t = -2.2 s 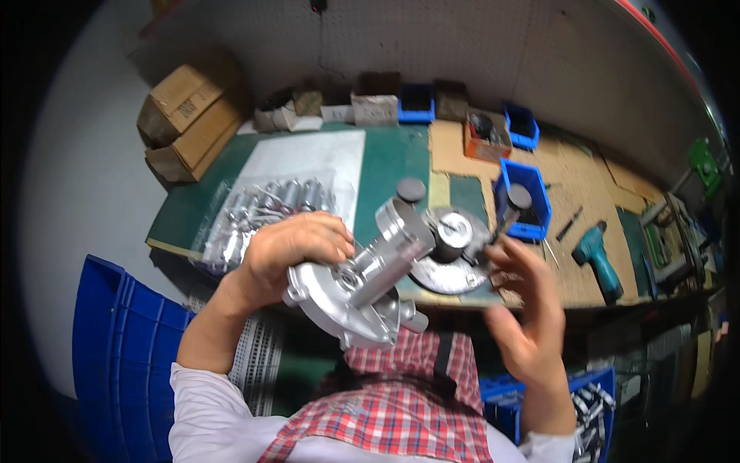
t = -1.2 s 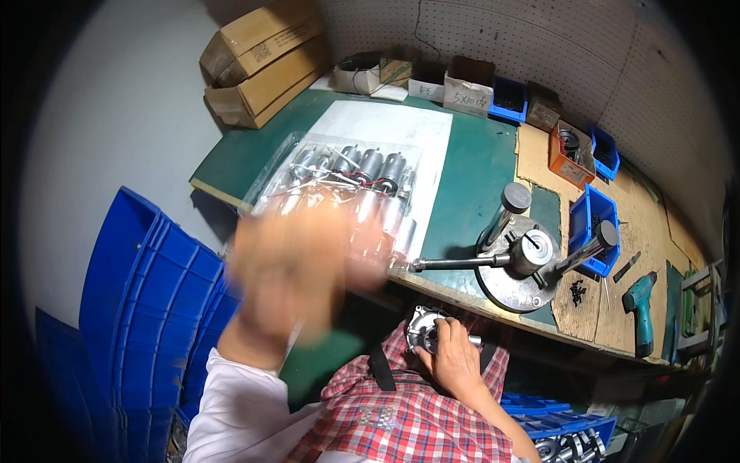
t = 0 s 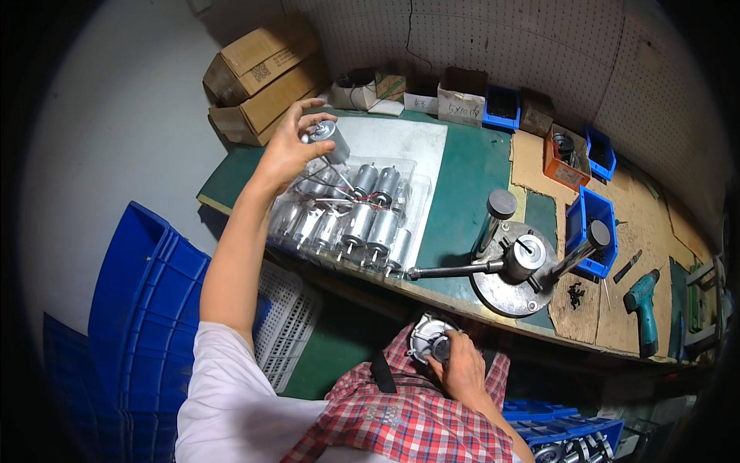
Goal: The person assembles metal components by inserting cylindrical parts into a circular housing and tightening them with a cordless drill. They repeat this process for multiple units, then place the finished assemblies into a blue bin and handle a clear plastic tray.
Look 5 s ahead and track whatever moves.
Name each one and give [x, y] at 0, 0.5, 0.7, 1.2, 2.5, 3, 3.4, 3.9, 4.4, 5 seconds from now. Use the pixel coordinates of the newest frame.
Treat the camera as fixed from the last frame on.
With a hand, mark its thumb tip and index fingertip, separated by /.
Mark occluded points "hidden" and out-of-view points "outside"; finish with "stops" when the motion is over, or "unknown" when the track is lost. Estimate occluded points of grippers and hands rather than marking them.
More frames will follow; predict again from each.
round cast metal housing: [431, 340] [425, 338] [451, 349] [451, 349] [442, 362] [470, 349] [458, 356] [429, 329] [469, 325] [475, 339]
silver cylindrical motor with wires: [328, 141] [390, 202] [428, 257] [480, 337] [447, 343] [463, 347] [451, 356] [417, 328] [458, 325] [469, 340]
small black screw: hidden hidden hidden hidden hidden hidden hidden hidden [569, 309] [497, 336]
left hand: [338, 145]/[324, 107] [360, 207]/[356, 151] [414, 281]/[393, 209] [441, 368]/[454, 309] [443, 333]/[448, 305] [455, 370]/[470, 332] [455, 361]/[461, 331] [444, 336]/[447, 309] [471, 336]/[477, 307] [470, 351]/[481, 319]
right hand: [431, 358]/[449, 333] [421, 357]/[444, 328] [449, 399]/[473, 389] [478, 360]/[500, 326] [434, 352]/[461, 342] [479, 348]/[476, 333] [462, 354]/[457, 341] [539, 323]/[543, 315] [567, 315]/[572, 315] [507, 349]/[511, 343]

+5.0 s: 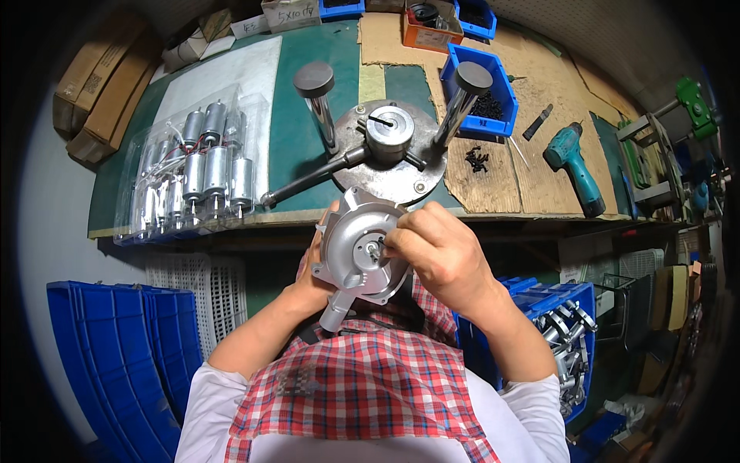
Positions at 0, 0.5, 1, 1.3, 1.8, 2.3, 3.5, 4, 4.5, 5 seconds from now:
round cast metal housing: [364, 250] [369, 261] [358, 250] [363, 240] [359, 243] [347, 241] [352, 250] [304, 282] [311, 282] [313, 282]
silver cylindrical motor with wires: [372, 249] [373, 259] [360, 248] [365, 239] [356, 239] [347, 240] [358, 250] [304, 280] [312, 281] [314, 281]
teal cordless drill: [569, 159] [569, 159] [569, 159] [569, 159] [569, 159] [569, 159] [569, 159] [569, 155] [615, 178] [431, 310]
small black screw: [382, 241] [384, 253] [371, 240] [373, 230] [366, 231] [357, 231] [366, 240] [312, 276] [317, 276] [321, 277]
small black screw: hidden hidden [475, 152] [435, 183] [362, 247] [335, 238] [348, 251] [298, 278] [303, 278] [307, 278]
small black screw: hidden hidden hidden hidden hidden hidden [363, 262] [307, 289] [312, 290] [315, 291]
left hand: [374, 263]/[373, 223] [387, 266]/[386, 225] [368, 251]/[361, 209] [363, 263]/[355, 222] [376, 260]/[366, 229] [358, 244]/[351, 209] [361, 265]/[351, 228] [311, 280]/[314, 260] [305, 280]/[302, 257] [302, 271]/[306, 259]
right hand: [402, 253]/[402, 245] [391, 254]/[401, 238] [481, 149]/[481, 144] [444, 186]/[450, 176] [372, 248]/[370, 237] [444, 198]/[445, 175] [375, 267]/[379, 255] [577, 171]/[595, 156] [585, 198]/[589, 191] [418, 337]/[417, 321]

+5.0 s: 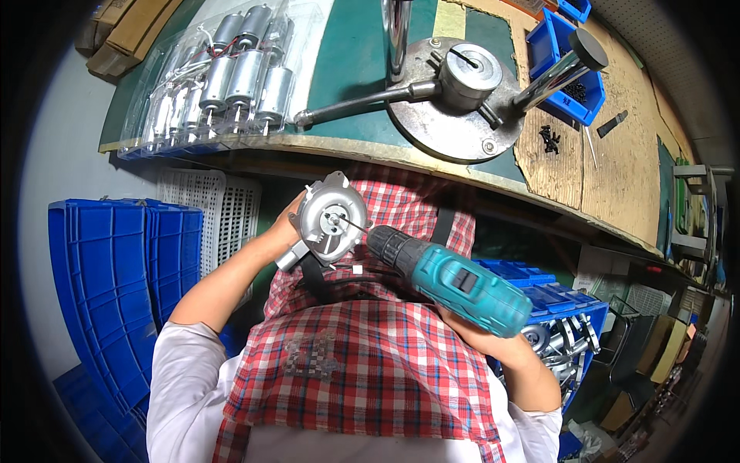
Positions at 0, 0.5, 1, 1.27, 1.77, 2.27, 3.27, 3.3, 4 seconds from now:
round cast metal housing: [333, 220] [339, 222] [342, 226] [344, 226] [343, 224] [344, 223] [342, 222] [342, 222] [334, 177]
silver cylindrical motor with wires: [334, 220] [341, 223] [345, 227] [347, 227] [346, 225] [347, 224] [346, 223] [346, 223] [334, 177]
teal cordless drill: [460, 287] [450, 278] [455, 278] [461, 291] [447, 286] [449, 280] [445, 292] [445, 292] [624, 302]
small black screw: [342, 216] [350, 220] [353, 223] [354, 222] [354, 222] [355, 221] [353, 220] [353, 219] [354, 168]
small black screw: [327, 215] [334, 220] [338, 224] [341, 223] [341, 223] [340, 221] [340, 219] [340, 218] [318, 165]
small black screw: [333, 230] [341, 233] [344, 237] [346, 236] hidden hidden [344, 233] [344, 233] [332, 195]
left hand: [323, 206]/[330, 194] [334, 226]/[335, 198] [337, 236]/[337, 206] [334, 228]/[336, 202] [335, 230]/[338, 203] [337, 232]/[338, 198] [334, 226]/[338, 196] [334, 225]/[338, 197] [331, 152]/[355, 143]
right hand: [439, 314]/[444, 296] [436, 305]/[443, 286] [439, 307]/[445, 282] [442, 319]/[448, 297] [438, 310]/[446, 285] [434, 311]/[440, 287] [441, 317]/[448, 292] [441, 317]/[448, 293] [578, 319]/[597, 285]

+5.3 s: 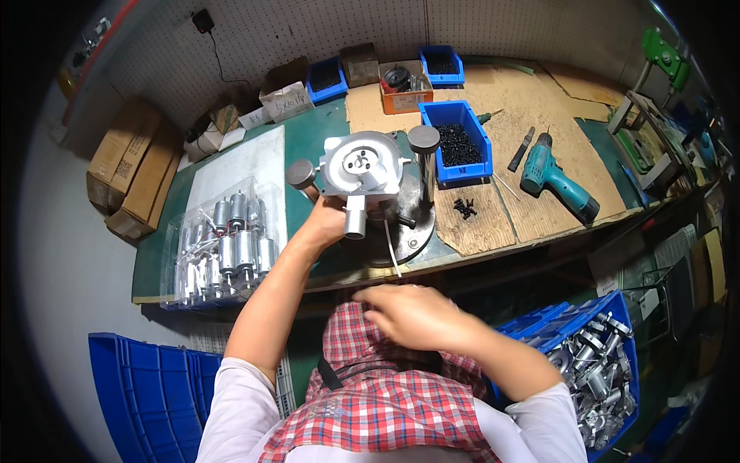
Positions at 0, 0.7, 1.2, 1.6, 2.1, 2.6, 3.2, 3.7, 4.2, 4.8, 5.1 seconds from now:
round cast metal housing: [361, 167] [358, 168] [356, 168] [355, 169] [355, 169] [356, 168] [355, 168] [339, 172] stops
teal cordless drill: [546, 172] [546, 172] [546, 172] [546, 172] [546, 172] [546, 172] [546, 172] [537, 170] [566, 88] [389, 30] [368, 31]
steel fixture lever: hidden hidden hidden hidden hidden [335, 276] [419, 261] [427, 236] stops
left hand: [374, 206]/[373, 187] [391, 201]/[384, 177] [388, 196]/[382, 178] [392, 198]/[383, 176] [393, 198]/[384, 177] [395, 202]/[385, 178] [391, 202]/[385, 182] [372, 223]/[354, 193] [285, 129]/[269, 94] [406, 109]/[388, 74] [393, 97]/[366, 70]
right hand: [374, 308]/[370, 296] [316, 288]/[318, 289] [300, 285]/[303, 282] [307, 284]/[307, 286] [316, 288]/[320, 287] [320, 293]/[318, 289] [459, 263]/[456, 234] [540, 187]/[551, 160] [552, 128]/[553, 109] [419, 86]/[402, 39] [413, 70]/[394, 31]

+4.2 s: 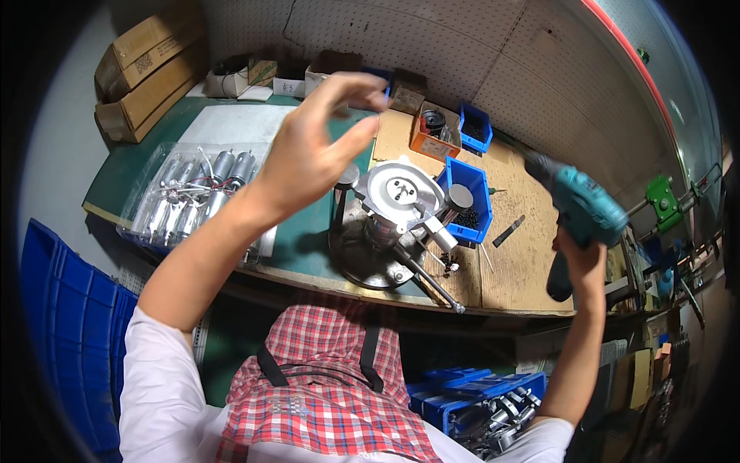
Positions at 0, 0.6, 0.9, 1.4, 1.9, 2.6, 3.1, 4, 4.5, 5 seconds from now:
teal cordless drill: [582, 208] [505, 108] [488, 96] [462, 80] [456, 78] [507, 66] [492, 90] [485, 94] [494, 99] [503, 81]
left hand: [379, 132]/[380, 90] [476, 173]/[471, 134] [469, 157]/[457, 119] [460, 148]/[447, 117] [456, 144]/[440, 110] [486, 121]/[468, 78] [479, 156]/[470, 117] [477, 160]/[467, 119] [478, 162]/[468, 122] [483, 143]/[473, 97]
right hand: [556, 232]/[563, 218] [502, 165]/[504, 118] [502, 149]/[502, 108] [498, 109]/[506, 66] [492, 102]/[496, 52] [507, 69]/[544, 33] [510, 122]/[526, 72] [518, 129]/[525, 75] [516, 128]/[530, 79] [502, 99]/[540, 43]

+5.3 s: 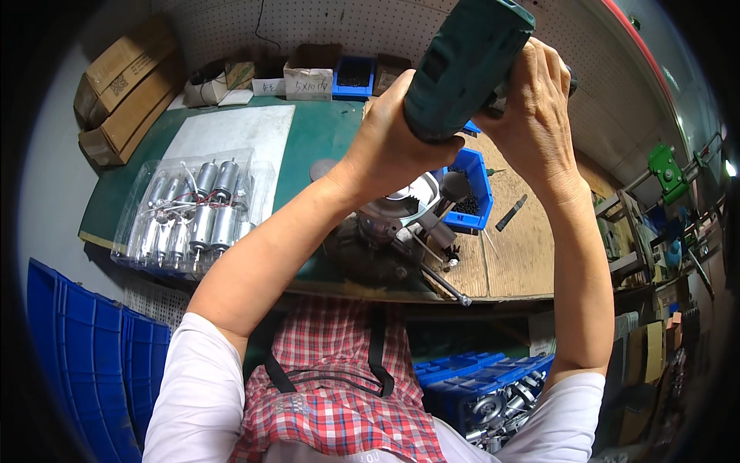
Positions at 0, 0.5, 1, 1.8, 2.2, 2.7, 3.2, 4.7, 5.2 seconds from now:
teal cordless drill: [466, 69] [455, 70] [452, 72] [467, 79] [461, 76] [469, 74] [460, 76] [564, 185] [532, 233]
steel fixture lever: [436, 277] [436, 277] [436, 277] [436, 277] [436, 277] [436, 277] [436, 277] hidden [405, 264]
left hand: [454, 147]/[441, 101] [446, 164]/[443, 138] [443, 150]/[433, 101] [456, 159]/[447, 104] [454, 157]/[443, 112] [454, 167]/[456, 135] [452, 160]/[441, 105] [466, 297]/[494, 291] [461, 318]/[450, 311]
right hand: [477, 100]/[498, 35] [498, 115]/[509, 46] [485, 102]/[493, 21] [502, 110]/[508, 36] [499, 110]/[503, 38] [510, 121]/[520, 61] [496, 114]/[507, 42] [551, 208]/[571, 171] [529, 246]/[541, 220]

